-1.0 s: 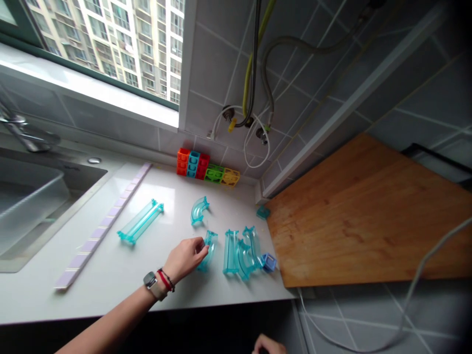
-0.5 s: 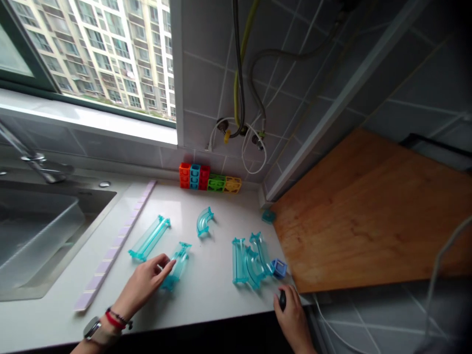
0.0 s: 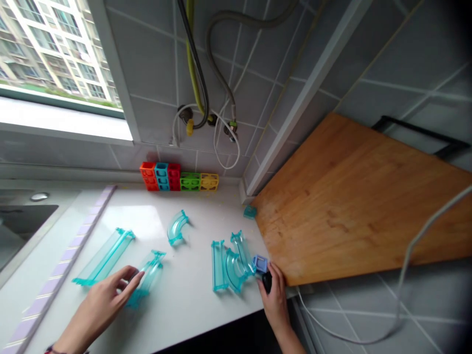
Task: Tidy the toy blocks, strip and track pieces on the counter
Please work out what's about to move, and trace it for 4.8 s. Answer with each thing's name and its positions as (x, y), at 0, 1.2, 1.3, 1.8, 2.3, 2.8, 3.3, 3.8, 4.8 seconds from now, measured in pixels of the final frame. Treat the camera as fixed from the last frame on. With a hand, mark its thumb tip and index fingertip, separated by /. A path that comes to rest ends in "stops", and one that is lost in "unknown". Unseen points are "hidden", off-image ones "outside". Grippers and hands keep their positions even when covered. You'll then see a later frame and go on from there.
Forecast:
small blue block: (260, 264) (225, 192) (223, 190) (221, 187) stops
small teal block: (250, 211) (250, 211) (250, 211) (250, 211) (250, 211) (247, 215) (231, 194) stops
left hand: (144, 276)/(137, 279) (185, 291)/(190, 290) (184, 290)/(190, 290) (183, 289)/(188, 290) (183, 288)/(188, 290) (184, 289)/(187, 292) (183, 289)/(186, 291) (183, 288)/(187, 290) (224, 276)/(220, 253)
right hand: (262, 280)/(269, 266) (222, 189)/(224, 186) (221, 188)/(223, 184) (218, 187)/(220, 181) (230, 191)/(231, 188) (241, 209)/(243, 206) (229, 191)/(232, 188) (225, 191)/(228, 187) (237, 254)/(236, 244)

